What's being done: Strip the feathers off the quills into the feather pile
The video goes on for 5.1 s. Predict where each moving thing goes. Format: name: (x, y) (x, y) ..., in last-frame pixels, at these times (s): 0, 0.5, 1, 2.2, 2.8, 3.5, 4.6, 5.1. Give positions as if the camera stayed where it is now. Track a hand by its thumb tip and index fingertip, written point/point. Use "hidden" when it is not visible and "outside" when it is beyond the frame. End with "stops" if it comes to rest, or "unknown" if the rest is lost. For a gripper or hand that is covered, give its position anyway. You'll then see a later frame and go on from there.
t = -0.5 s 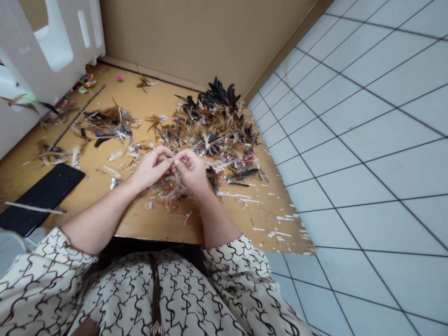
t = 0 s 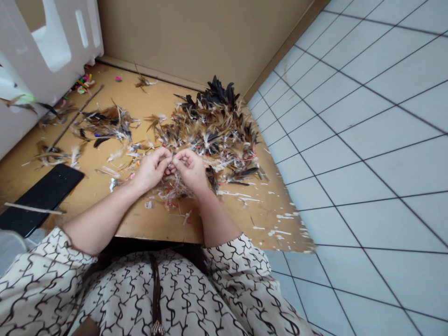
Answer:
small brown and white feather tuft: (172, 163) (174, 164) (172, 165) (165, 167) (163, 167) (167, 165) (171, 161) (171, 165)
left hand: (171, 160)/(170, 162) (173, 163)/(173, 163) (172, 168)/(173, 157) (168, 159)/(167, 156) (167, 163)/(163, 159) (169, 162)/(163, 156) (163, 154)/(162, 140) (169, 157)/(174, 156)
right hand: (169, 158)/(174, 160) (170, 159)/(177, 160) (168, 162)/(175, 160) (168, 167)/(168, 166) (165, 166)/(168, 166) (170, 162)/(162, 161) (177, 158)/(172, 159) (175, 159)/(170, 160)

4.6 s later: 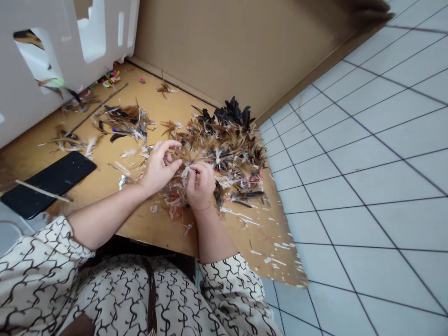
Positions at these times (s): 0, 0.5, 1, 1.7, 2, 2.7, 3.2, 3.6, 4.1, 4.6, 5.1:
left hand: (179, 161)/(181, 148) (185, 165)/(190, 165) (184, 166)/(185, 169) (191, 166)/(186, 163) (190, 172)/(187, 165) (191, 170)/(186, 167) (187, 169)/(184, 167) (187, 168)/(184, 166) (189, 165)/(184, 169) (185, 169)/(183, 164) (187, 168)/(187, 170)

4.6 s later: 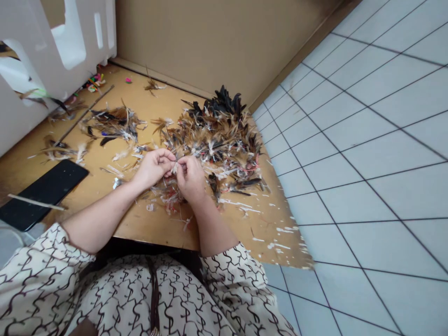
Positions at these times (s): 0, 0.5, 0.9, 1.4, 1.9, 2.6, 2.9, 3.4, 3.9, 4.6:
small brown and white feather tuft: (175, 167) (176, 167) (176, 167) (171, 158) (169, 155) (174, 163) (176, 162) (180, 162) (180, 160) (185, 160)
left hand: (176, 164)/(174, 160) (178, 164)/(178, 165) (179, 164)/(177, 164) (170, 154)/(168, 154) (169, 151)/(166, 151) (177, 162)/(172, 160) (179, 160)/(173, 159) (177, 164)/(178, 168) (180, 166)/(175, 169) (186, 167)/(180, 165)
right hand: (179, 163)/(175, 167) (179, 163)/(176, 166) (180, 163)/(177, 167) (178, 164)/(175, 171) (176, 167)/(174, 173) (175, 162)/(176, 168) (175, 161)/(180, 169) (178, 158)/(182, 167) (177, 160)/(180, 168) (181, 156)/(185, 164)

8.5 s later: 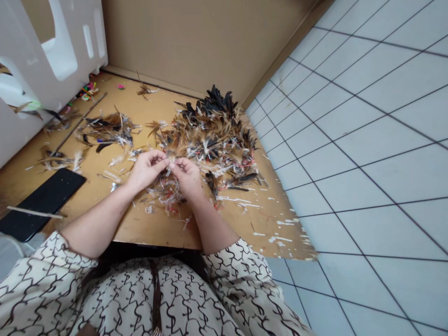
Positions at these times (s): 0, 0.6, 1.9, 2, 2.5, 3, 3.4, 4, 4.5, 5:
left hand: (173, 162)/(166, 163) (171, 164)/(167, 161) (172, 161)/(161, 163) (172, 161)/(161, 162) (176, 164)/(165, 166) (178, 171)/(170, 171) (176, 173)/(169, 172) (177, 171)/(170, 171) (175, 168)/(168, 168) (174, 168)/(168, 170)

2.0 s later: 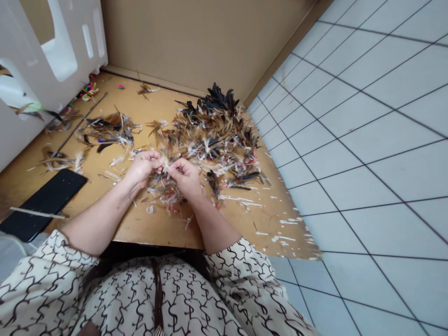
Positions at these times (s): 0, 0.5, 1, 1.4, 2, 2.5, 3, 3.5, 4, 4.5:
small brown and white feather tuft: (166, 164) (169, 164) (173, 162) (174, 164) (174, 163) (172, 160) (179, 157) (192, 139) hidden hidden
left hand: (173, 160)/(162, 162) (177, 164)/(166, 165) (179, 171)/(170, 170) (177, 173)/(170, 172) (178, 171)/(171, 170) (176, 167)/(169, 168) (174, 168)/(169, 169) (147, 152)/(149, 152) (141, 148)/(138, 143) (127, 149)/(134, 146)
right hand: (165, 166)/(171, 171) (168, 164)/(171, 167) (167, 162)/(175, 167) (171, 162)/(176, 168) (169, 161)/(173, 170) (167, 162)/(174, 166) (175, 155)/(180, 161) (184, 141)/(191, 142) (166, 162)/(164, 159) (164, 169)/(158, 168)

